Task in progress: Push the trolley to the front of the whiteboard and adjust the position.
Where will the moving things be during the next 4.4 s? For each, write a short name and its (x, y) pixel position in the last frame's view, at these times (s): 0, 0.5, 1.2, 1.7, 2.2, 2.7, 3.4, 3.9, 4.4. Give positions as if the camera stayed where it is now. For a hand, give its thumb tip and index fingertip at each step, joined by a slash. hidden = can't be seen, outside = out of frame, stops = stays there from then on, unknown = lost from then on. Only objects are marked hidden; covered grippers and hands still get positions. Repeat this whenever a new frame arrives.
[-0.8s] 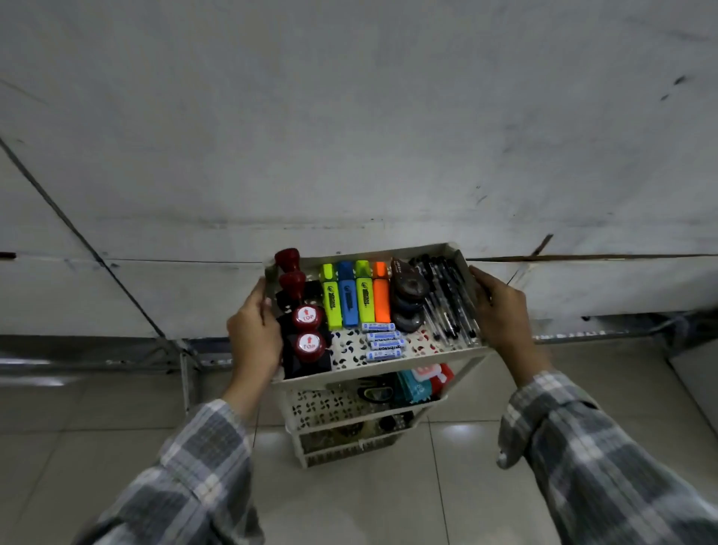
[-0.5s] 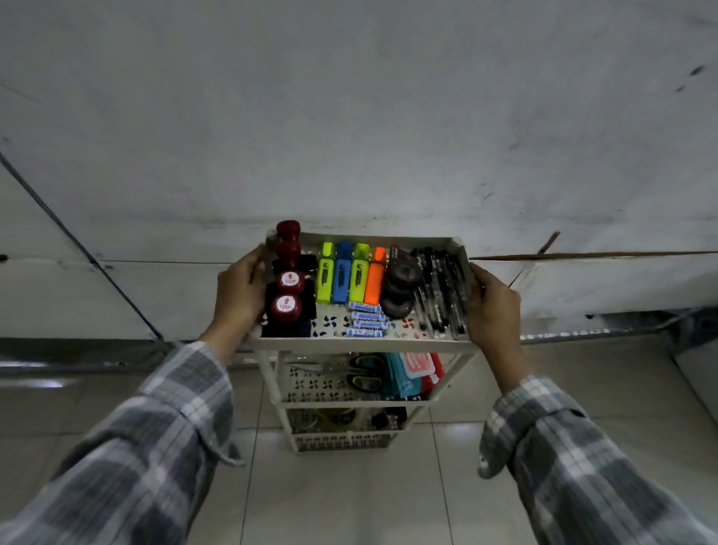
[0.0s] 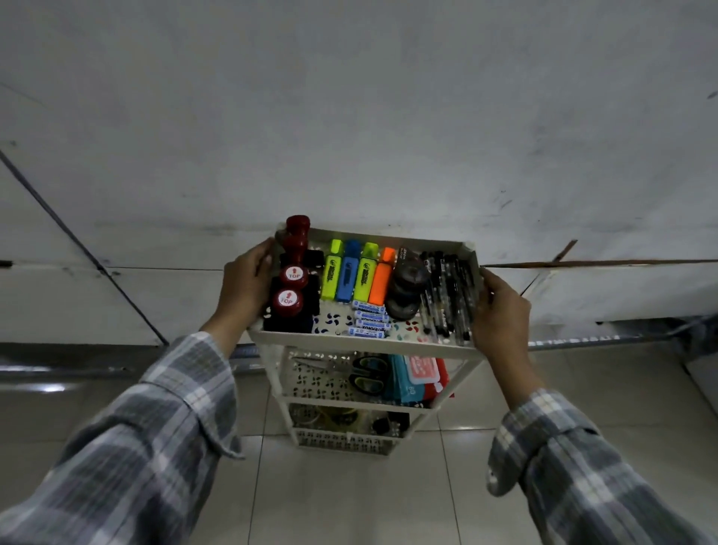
white tiered plastic trolley: (363, 331) (370, 326) (368, 312) (376, 304) (369, 300) (369, 307) stops
red-handled stamp: (297, 228) (297, 228) (297, 228) (297, 228) (297, 228) (297, 228) (297, 228) (305, 206) (305, 217)
red-handled stamp: (295, 247) (295, 247) (295, 247) (295, 247) (295, 247) (295, 247) (304, 234) stops
left hand: (274, 251)/(281, 240) (268, 265)/(279, 246) (273, 243)/(286, 231) (281, 234)/(293, 221) (274, 231)/(283, 215) (281, 238)/(288, 223) (293, 220)/(303, 230) (301, 195)/(306, 199) (290, 202)/(301, 205)
right hand: (477, 285)/(471, 270) (476, 265)/(469, 254) (467, 253)/(463, 244) (475, 246)/(477, 231) (470, 238)/(468, 231) (460, 258)/(460, 248) (450, 272)/(471, 246) (445, 263)/(473, 247) (444, 263)/(475, 247)

